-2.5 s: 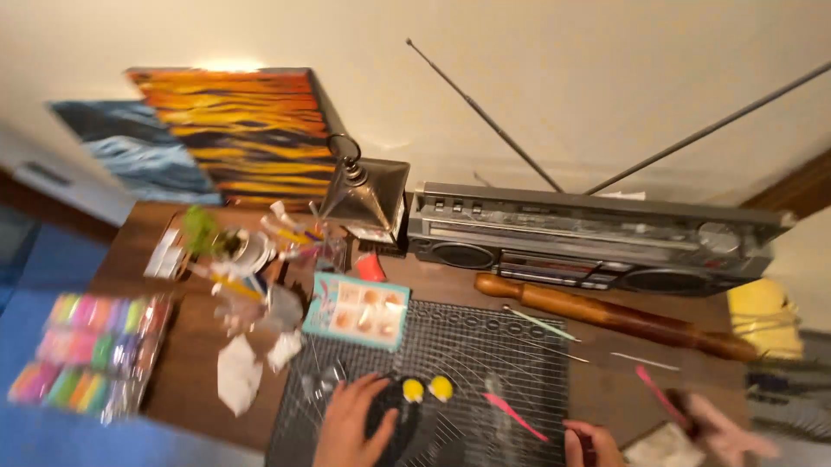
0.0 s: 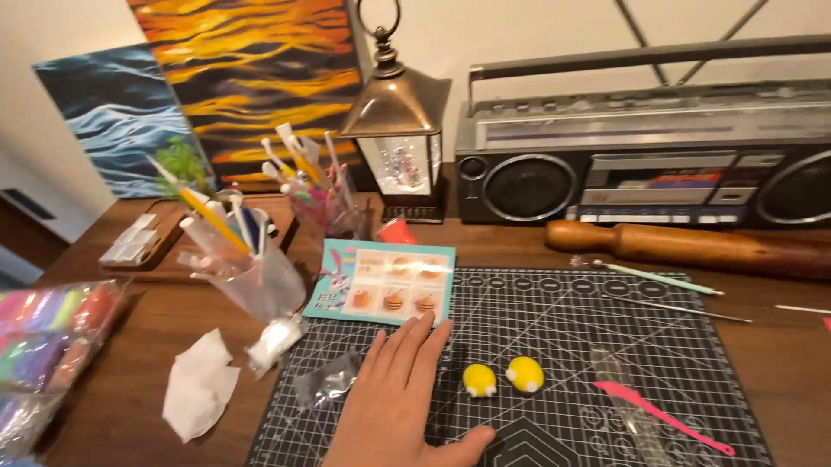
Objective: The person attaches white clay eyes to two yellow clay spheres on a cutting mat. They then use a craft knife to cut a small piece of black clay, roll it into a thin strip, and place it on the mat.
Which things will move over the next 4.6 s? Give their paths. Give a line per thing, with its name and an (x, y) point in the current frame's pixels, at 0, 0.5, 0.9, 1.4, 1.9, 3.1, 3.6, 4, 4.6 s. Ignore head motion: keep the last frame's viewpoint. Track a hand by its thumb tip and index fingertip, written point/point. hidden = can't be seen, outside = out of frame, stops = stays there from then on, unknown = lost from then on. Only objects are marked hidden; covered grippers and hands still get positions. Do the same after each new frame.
left hand: (489, 423)/(450, 321) outside/(462, 355) outside/(432, 386) outside/(441, 391) outside/(435, 400) (487, 445)/(470, 353) (481, 426)/(479, 371) (477, 418)/(477, 379) (470, 416)/(472, 376)

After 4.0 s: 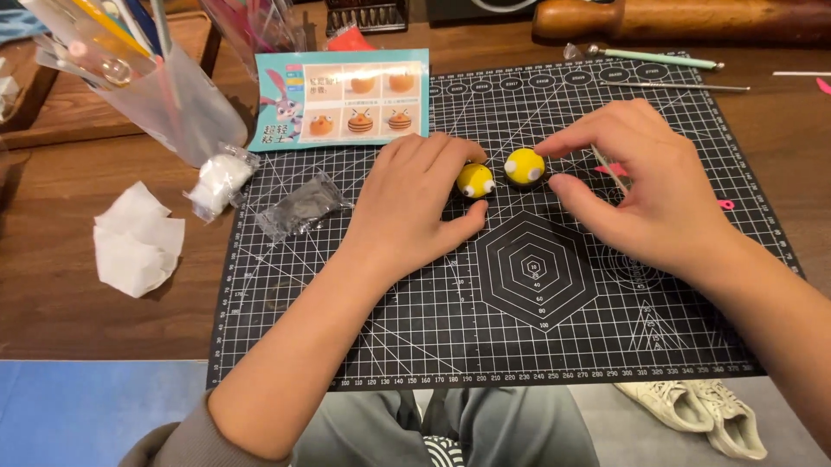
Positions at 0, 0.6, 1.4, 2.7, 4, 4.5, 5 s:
yellow clay ball with black-pupil eyes: (475, 180) (472, 179) (484, 203) (501, 224) (503, 228) (505, 222) (503, 217)
left hand: (481, 207)/(480, 165) (478, 199)/(477, 154) (487, 224)/(496, 176) (504, 245)/(515, 193) (508, 249)/(525, 202) (513, 242)/(523, 195) (511, 236)/(516, 192)
right hand: (554, 182)/(543, 157) (529, 254)/(523, 244) (550, 218)/(550, 213) (548, 217)/(549, 215) (539, 217)/(542, 213) (545, 204)/(533, 190) (535, 208)/(528, 179)

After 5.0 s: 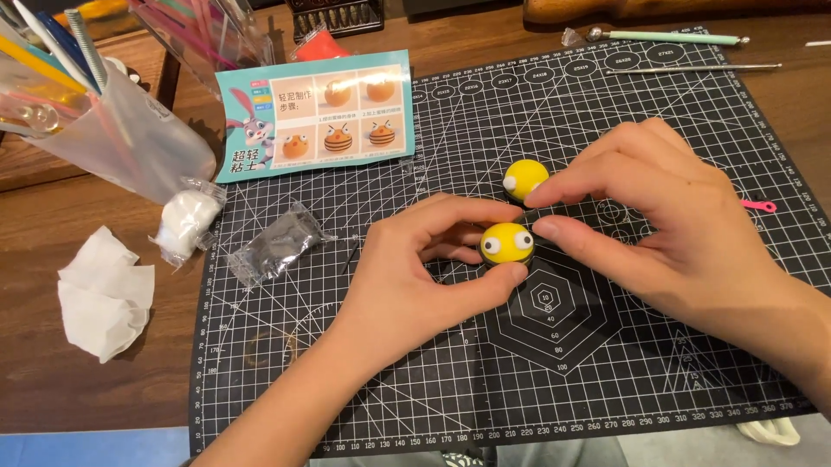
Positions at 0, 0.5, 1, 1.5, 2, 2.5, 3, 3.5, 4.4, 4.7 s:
right hand: (544, 233)/(533, 200) (541, 234)/(537, 210) (546, 228)/(547, 214) (544, 239)/(539, 220) (548, 223)/(528, 209) (543, 230)/(535, 209) (545, 221)/(536, 213) (545, 219)/(532, 216) (551, 214)/(539, 205) (561, 208)/(550, 201)

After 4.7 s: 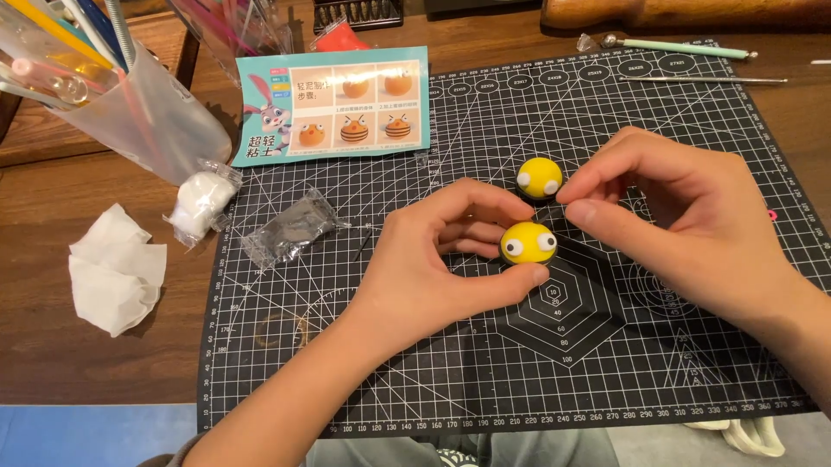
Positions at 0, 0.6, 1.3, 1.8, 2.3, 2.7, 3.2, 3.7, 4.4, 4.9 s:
yellow clay ball with black-pupil eyes: (527, 244) (529, 245) (517, 236) (514, 234) (511, 238) (507, 234) (519, 236) (521, 240) (508, 244) (513, 258)
left hand: (538, 276)/(529, 219) (538, 278)/(533, 221) (534, 265)/(526, 215) (529, 260)/(525, 211) (519, 262)/(523, 216) (516, 262)/(518, 213) (521, 267)/(520, 207) (524, 272)/(517, 223) (518, 276)/(508, 229) (370, 285)/(354, 262)
right hand: (575, 205)/(565, 198) (565, 210)/(551, 210) (578, 194)/(561, 186) (590, 177)/(577, 170) (598, 165)/(581, 160) (594, 165)/(579, 163) (562, 215)/(539, 195) (555, 222)/(535, 212) (624, 147)/(617, 136) (621, 154)/(611, 146)

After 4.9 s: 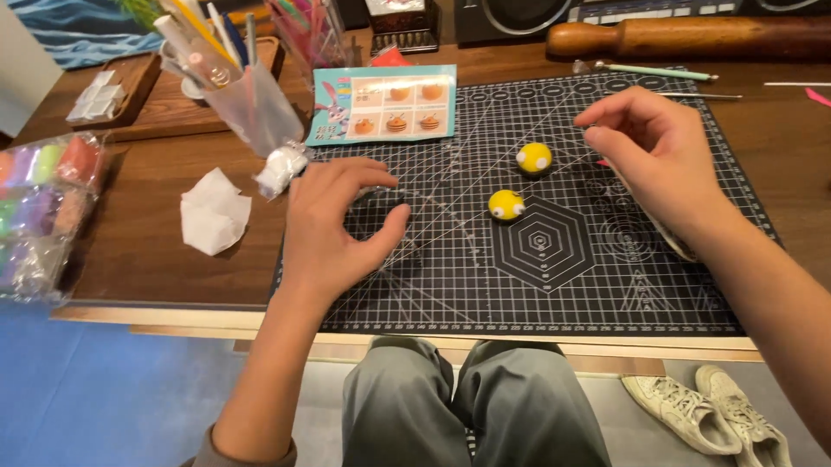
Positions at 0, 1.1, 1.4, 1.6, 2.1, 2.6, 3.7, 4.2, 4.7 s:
clear plastic flat tool: (656, 226) (656, 226) (656, 226) (629, 186) (497, 279) (449, 256) (465, 263) (464, 249) (468, 259)
left hand: (403, 206)/(394, 189) (432, 231)/(422, 235) (484, 270)/(475, 269) (493, 268)/(491, 260) (452, 279)/(456, 244) (443, 282)/(444, 270) (440, 280)/(440, 279) stops
right hand: (587, 133)/(580, 127) (688, 118)/(682, 109) (641, 208)/(662, 172) (648, 194)/(644, 155) (561, 332)/(528, 274) (538, 291)/(497, 248) (540, 297)/(489, 256) (532, 282)/(484, 246) (543, 297)/(491, 260)

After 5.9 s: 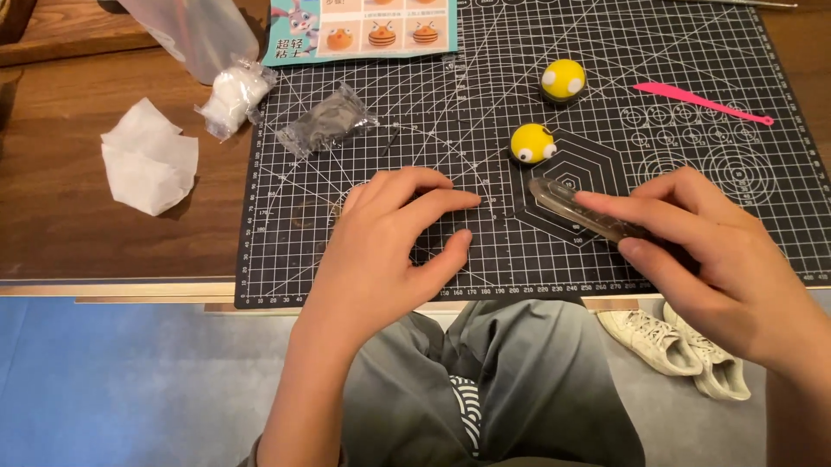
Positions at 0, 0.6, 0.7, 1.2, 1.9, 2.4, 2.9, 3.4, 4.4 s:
clear plastic flat tool: (600, 221) (671, 196) (666, 192) (750, 235) (750, 235) (750, 235) (750, 235) (750, 235) (693, 198)
thin black clay strip: hidden hidden hidden (587, 251) (643, 318) (649, 372) (646, 384) hidden hidden
left hand: (466, 235)/(474, 206) (522, 231)/(519, 234) (525, 240)/(521, 245) (569, 264)/(558, 227) (606, 346)/(629, 311) (649, 405)/(647, 372) (657, 410)/(644, 387) (647, 410)/(628, 348) (578, 264)/(572, 240)
right hand: (633, 245)/(587, 199) (678, 214)/(652, 168) (673, 209)/(648, 163) (626, 296)/(627, 246) (671, 315)/(657, 304) (667, 360)/(647, 346) (660, 379)/(625, 360) (610, 408)/(579, 373) (649, 211)/(669, 166)

